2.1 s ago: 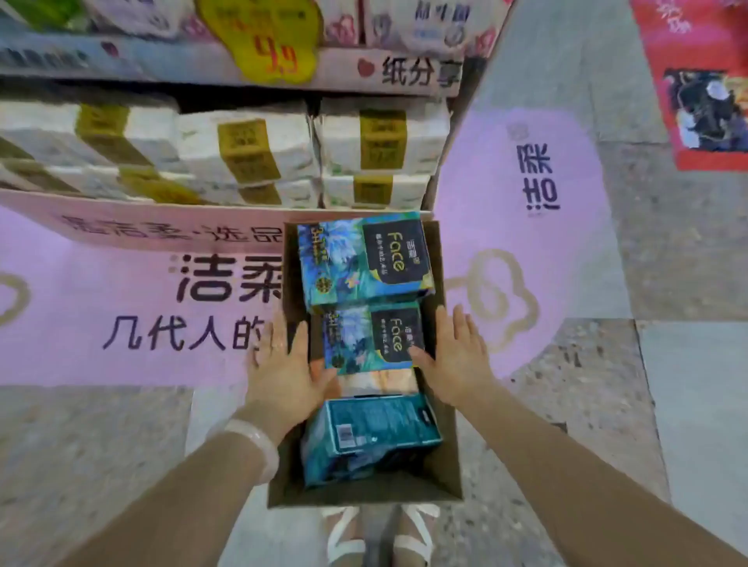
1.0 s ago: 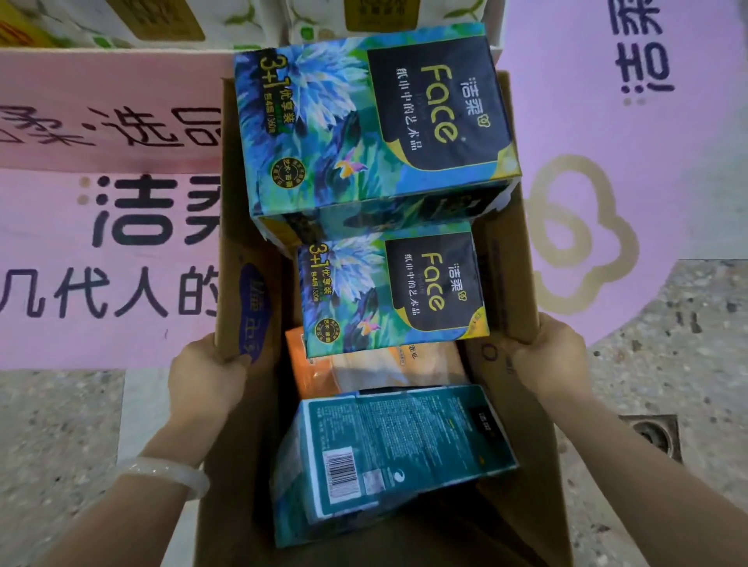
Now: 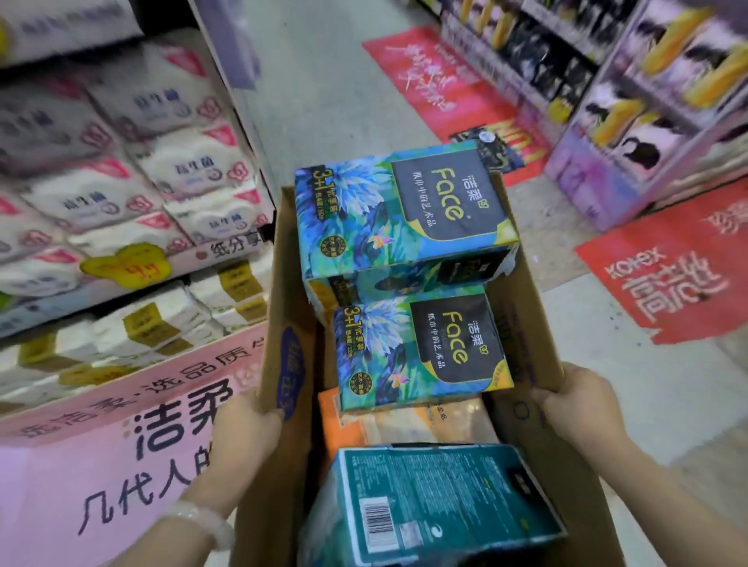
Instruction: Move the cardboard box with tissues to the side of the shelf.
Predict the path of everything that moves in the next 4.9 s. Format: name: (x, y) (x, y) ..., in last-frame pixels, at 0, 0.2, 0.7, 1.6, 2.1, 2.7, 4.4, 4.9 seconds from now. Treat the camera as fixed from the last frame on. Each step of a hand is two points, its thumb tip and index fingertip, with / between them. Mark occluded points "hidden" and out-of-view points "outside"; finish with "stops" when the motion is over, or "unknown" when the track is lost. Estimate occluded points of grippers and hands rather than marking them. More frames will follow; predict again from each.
open cardboard box: (409, 386) (457, 315) (502, 105) outside outside outside (256, 28) (257, 30)
blue Face tissue pack: (404, 216) (471, 110) outside outside outside outside outside outside
blue Face tissue pack: (435, 505) (487, 447) (524, 170) outside outside outside (266, 22) (262, 19)
blue Face tissue pack: (421, 348) (475, 275) (515, 75) outside outside outside (255, 12) outside
left hand: (278, 411)/(273, 403) (305, 329)/(308, 326) (367, 118)/(369, 113) outside outside outside (231, 31)/(226, 36) outside
right hand: (532, 392)/(536, 393) (607, 335)/(612, 328) (629, 119)/(631, 119) outside outside outside (280, 6)/(283, 6) outside

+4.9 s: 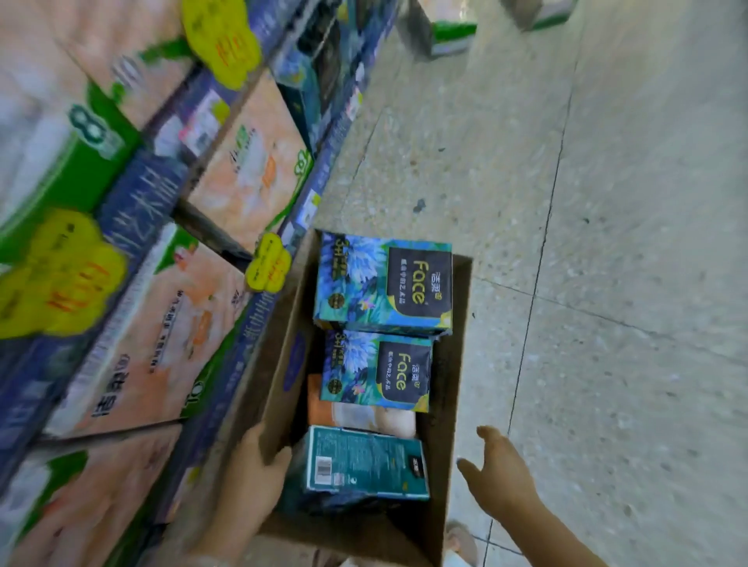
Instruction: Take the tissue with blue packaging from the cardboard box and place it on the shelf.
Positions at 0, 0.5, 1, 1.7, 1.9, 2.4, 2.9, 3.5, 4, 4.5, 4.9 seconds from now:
blue Face tissue pack: (383, 284) (383, 284) (391, 282) (391, 315) (394, 272) outside hidden hidden hidden hidden hidden
left hand: (285, 453)/(263, 430) (316, 397)/(296, 386) (406, 253)/(360, 229) (425, 259)/(380, 267) (409, 213)/(380, 211) unknown
right hand: (454, 451)/(477, 420) (459, 365)/(469, 351) (428, 311)/(440, 334) (410, 278)/(390, 310) (430, 224)/(437, 250) unknown

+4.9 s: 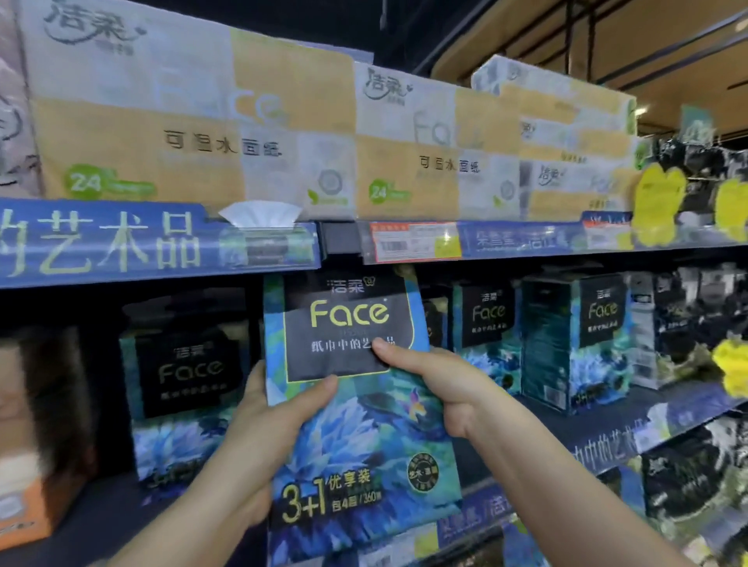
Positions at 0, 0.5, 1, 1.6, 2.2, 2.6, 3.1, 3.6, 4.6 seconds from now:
blue Face tissue pack: (356, 409) (490, 361) (509, 355) (527, 353) (525, 353) (519, 357) (516, 354) (525, 353) hidden
left hand: (337, 381)/(307, 347) (486, 363)/(413, 325) (507, 377)/(445, 344) (525, 371)/(466, 342) (522, 367)/(450, 348) (519, 362)/(447, 343) (515, 363)/(447, 342) (513, 365)/(446, 339) unknown
right hand: (368, 354)/(366, 361) (499, 336)/(497, 325) (525, 353)/(572, 331) (542, 348)/(580, 336) (532, 345)/(571, 341) (574, 328)/(603, 331) (574, 334)/(605, 328) (552, 321)/(582, 309) unknown

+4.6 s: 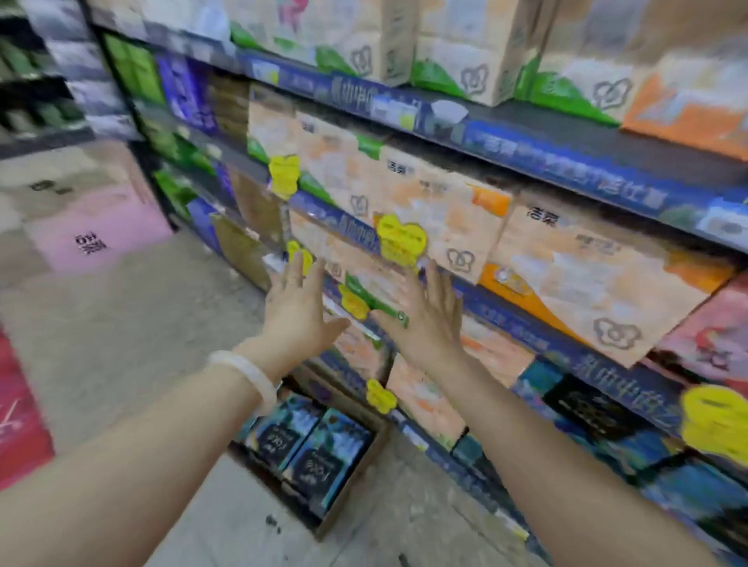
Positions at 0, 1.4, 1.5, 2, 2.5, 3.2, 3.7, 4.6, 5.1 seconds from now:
blue Face tissue pack: (245, 430) (245, 430) (266, 417) (274, 422) (315, 446) (320, 386) (365, 276) outside outside
left hand: (351, 312)/(319, 250) (224, 409)/(226, 387) (224, 413)/(228, 391) (242, 390)/(240, 374) (291, 399)/(292, 401) (292, 342)/(299, 342) (309, 224)/(329, 228) outside outside
right hand: (374, 306)/(407, 259) (228, 391)/(265, 395) (232, 391)/(273, 400) (252, 390)/(290, 392) (294, 404)/(313, 414) (297, 348)/(320, 352) (317, 238)/(354, 235) outside outside

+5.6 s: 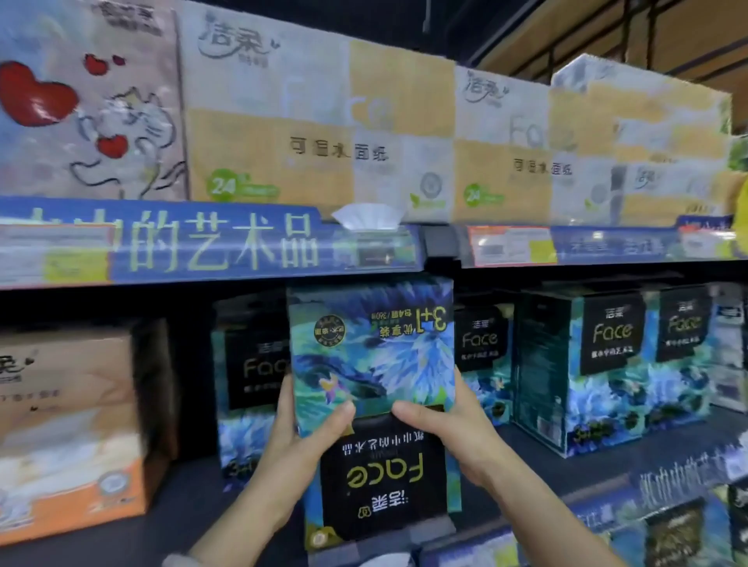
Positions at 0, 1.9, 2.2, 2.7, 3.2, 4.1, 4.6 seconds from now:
blue Face tissue pack: (374, 412) (304, 409) (346, 458) (342, 452) (389, 429) (525, 383) (533, 381)
left hand: (355, 423)/(309, 357) (276, 460)/(258, 379) (355, 435)/(341, 343) (260, 465)/(212, 429) (331, 414)/(316, 408) (532, 439)/(435, 362) (539, 426)/(441, 363)
right hand: (382, 412)/(405, 349) (364, 367)/(430, 302) (395, 390)/(392, 332) (312, 444)/(316, 362) (353, 387)/(360, 343) (495, 381)/(574, 348) (518, 375)/(580, 352)

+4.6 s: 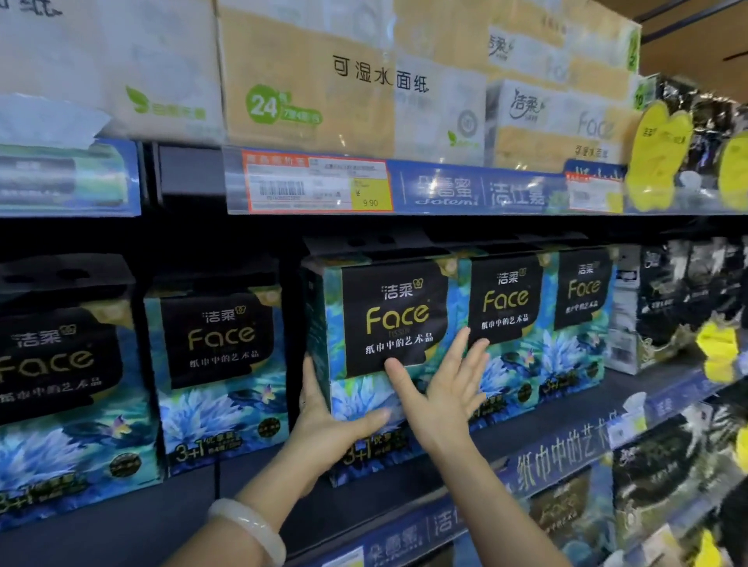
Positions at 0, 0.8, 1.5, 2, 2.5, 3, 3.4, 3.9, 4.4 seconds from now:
blue Face tissue pack: (389, 365) (400, 365) (357, 404) hidden hidden hidden hidden hidden hidden
left hand: (401, 417)/(311, 344) (385, 387)/(312, 349) outside unknown
right hand: (384, 357)/(465, 324) (413, 347)/(481, 328) outside/(188, 419) unknown

